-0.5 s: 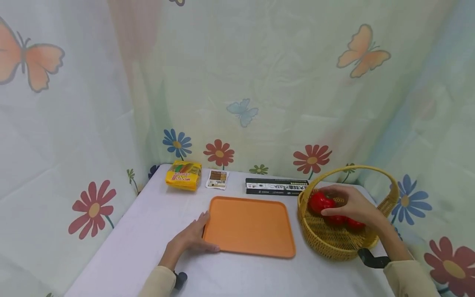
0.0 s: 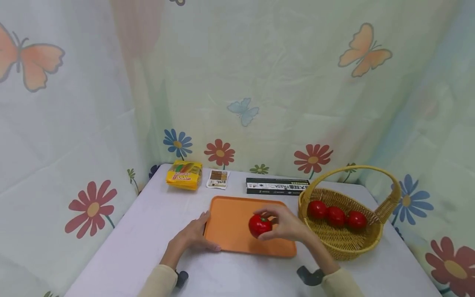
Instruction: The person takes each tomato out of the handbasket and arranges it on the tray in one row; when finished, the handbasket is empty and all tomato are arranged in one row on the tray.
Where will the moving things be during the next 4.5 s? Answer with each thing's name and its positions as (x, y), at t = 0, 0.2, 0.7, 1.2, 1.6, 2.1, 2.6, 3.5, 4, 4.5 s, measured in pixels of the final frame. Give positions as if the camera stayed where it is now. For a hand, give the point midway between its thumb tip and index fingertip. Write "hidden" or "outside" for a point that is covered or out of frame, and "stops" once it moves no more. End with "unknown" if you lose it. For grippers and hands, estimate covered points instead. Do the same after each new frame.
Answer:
red tomato: (260, 225) (233, 221) (218, 216) stops
right hand: (267, 224) (238, 221) (225, 215) (228, 212) (260, 219) (324, 200) (325, 188) (321, 199) (322, 206) (323, 205)

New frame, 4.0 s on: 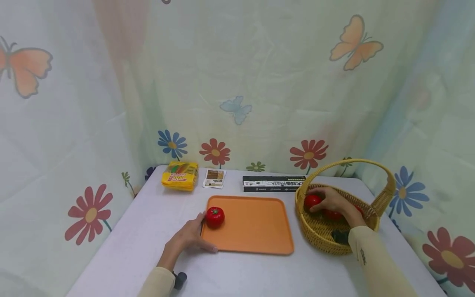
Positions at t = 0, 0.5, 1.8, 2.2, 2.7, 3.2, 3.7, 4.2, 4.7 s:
red tomato: (313, 202) (313, 202) (321, 199) (315, 220) (264, 214) (244, 210) (241, 215) (237, 215) (236, 215)
right hand: (319, 201) (320, 201) (328, 197) (322, 217) (270, 209) (252, 205) (246, 212) stops

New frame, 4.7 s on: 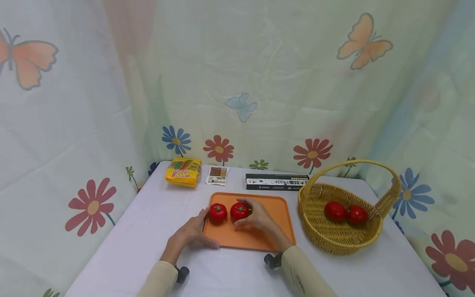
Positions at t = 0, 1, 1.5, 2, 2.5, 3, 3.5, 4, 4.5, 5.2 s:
red tomato: (335, 211) (335, 211) (335, 211) (335, 211) (335, 211) (317, 209) (318, 211) (318, 204) (322, 216) (266, 214)
right hand: (245, 210) (320, 222) (325, 194) (325, 186) (324, 191) (326, 205) (328, 208) (328, 201) (329, 211) (271, 210)

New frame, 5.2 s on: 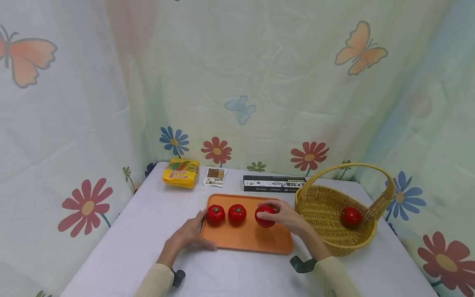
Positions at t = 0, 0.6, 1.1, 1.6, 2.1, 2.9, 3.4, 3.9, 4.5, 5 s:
red tomato: (351, 217) (351, 217) (351, 217) (351, 217) (351, 217) (351, 217) (351, 217) (330, 215) (311, 205) (311, 204)
right hand: (268, 211) (262, 215) (260, 215) (262, 214) (260, 213) (298, 208) (351, 188) (340, 181) (325, 194) (319, 202)

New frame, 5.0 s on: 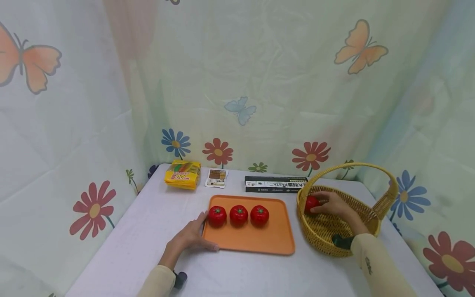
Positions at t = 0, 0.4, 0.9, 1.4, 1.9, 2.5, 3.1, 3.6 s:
red tomato: (312, 205) (312, 204) (315, 201) (319, 206) (294, 211) (279, 215) stops
right hand: (321, 202) (321, 203) (324, 199) (330, 200) (298, 205) (287, 213) stops

